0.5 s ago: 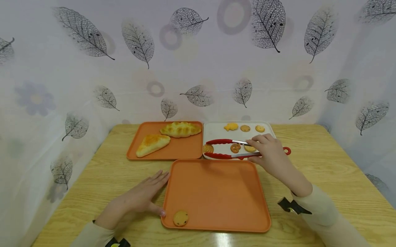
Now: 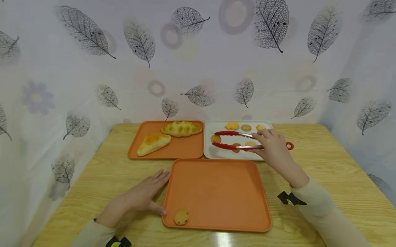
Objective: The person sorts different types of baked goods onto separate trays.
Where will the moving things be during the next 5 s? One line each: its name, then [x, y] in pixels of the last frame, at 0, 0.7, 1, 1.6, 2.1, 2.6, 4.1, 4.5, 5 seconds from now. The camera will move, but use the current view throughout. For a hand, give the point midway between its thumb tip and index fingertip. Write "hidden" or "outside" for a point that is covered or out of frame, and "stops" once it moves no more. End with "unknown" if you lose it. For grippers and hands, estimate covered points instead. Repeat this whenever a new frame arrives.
red-tipped metal tongs: [243, 141] [237, 133] [238, 130] [234, 126] [233, 126] [234, 137] [215, 188] [212, 189] [210, 191]
small round golden cookie: [216, 139] [216, 133] [217, 130] [214, 125] stops
right hand: [252, 144] [245, 135] [244, 132] [241, 128] [242, 129] [243, 139] [223, 182] [218, 184] [216, 185]

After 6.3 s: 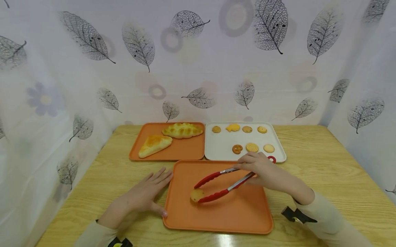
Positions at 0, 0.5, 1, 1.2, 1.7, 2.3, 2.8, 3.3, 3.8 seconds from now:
red-tipped metal tongs: [229, 180] [238, 166] [244, 152] [247, 148] [247, 148] [248, 145] [264, 144] [291, 151] hidden
round chocolate chip cookie: [197, 196] [205, 175] [213, 155] [218, 149] stops
right hand: [238, 177] [248, 164] [253, 153] [255, 149] [256, 149] [257, 147] [274, 148] [303, 156] unknown

